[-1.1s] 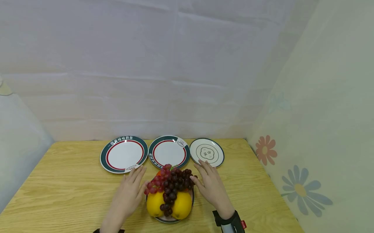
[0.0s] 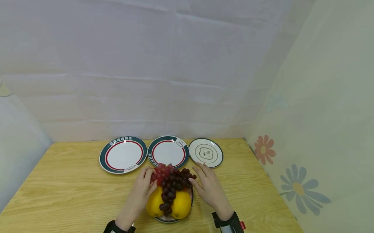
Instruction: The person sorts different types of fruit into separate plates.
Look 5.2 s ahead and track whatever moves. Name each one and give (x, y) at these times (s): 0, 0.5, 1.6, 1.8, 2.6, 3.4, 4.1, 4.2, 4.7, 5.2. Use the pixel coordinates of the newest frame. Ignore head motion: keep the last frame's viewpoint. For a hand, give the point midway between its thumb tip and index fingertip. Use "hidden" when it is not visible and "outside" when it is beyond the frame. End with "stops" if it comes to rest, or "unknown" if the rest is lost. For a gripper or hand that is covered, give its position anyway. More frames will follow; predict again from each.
red grape bunch: (160, 174) (128, 150) (111, 159) stops
dark purple grape bunch: (175, 186) (175, 186) (175, 186) (175, 186) (175, 186) (180, 182) (149, 160) (143, 155) (129, 155) (126, 155)
left hand: (160, 178) (130, 154) (131, 162) (150, 167) (181, 185) (179, 185) (149, 159) (143, 154) (132, 154) (136, 159)

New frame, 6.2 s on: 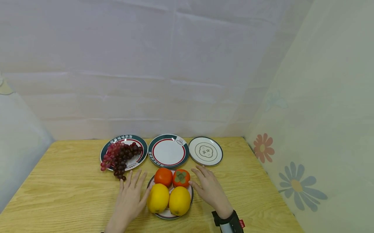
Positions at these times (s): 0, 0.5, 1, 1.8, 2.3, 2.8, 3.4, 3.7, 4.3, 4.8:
persimmon with green calyx: (181, 178) (181, 178) (181, 179) (181, 171) (179, 157) (178, 155) (179, 150) stops
smooth orange persimmon: (164, 177) (164, 177) (164, 177) (164, 177) (164, 177) (164, 177) (164, 177) (164, 177) (164, 175) (169, 160)
right hand: (194, 177) (193, 177) (186, 179) (182, 173) (180, 157) (181, 156) (171, 168) (165, 183) (164, 179) (168, 162)

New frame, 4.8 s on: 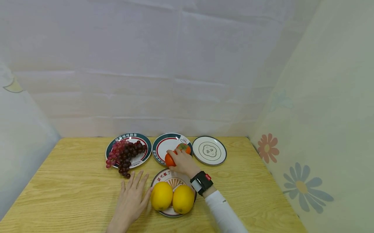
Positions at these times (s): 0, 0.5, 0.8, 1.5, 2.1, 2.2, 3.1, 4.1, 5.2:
yellow lemon: (183, 199) (183, 199) (183, 199) (182, 199) (182, 199) (182, 199) (183, 195) (213, 154) (212, 152)
right hand: (172, 160) (175, 158) (177, 162) (177, 200) (177, 203) (177, 203) (180, 197) (215, 152) (174, 178)

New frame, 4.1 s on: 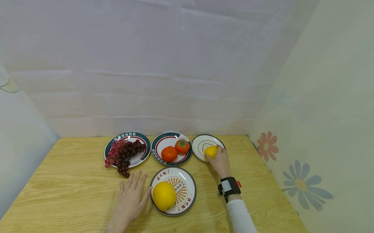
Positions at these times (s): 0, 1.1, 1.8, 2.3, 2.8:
yellow lemon: (164, 196) (164, 196) (163, 196) (173, 181) (201, 158)
right hand: (215, 151) (174, 177) (162, 200) (174, 183) (202, 157)

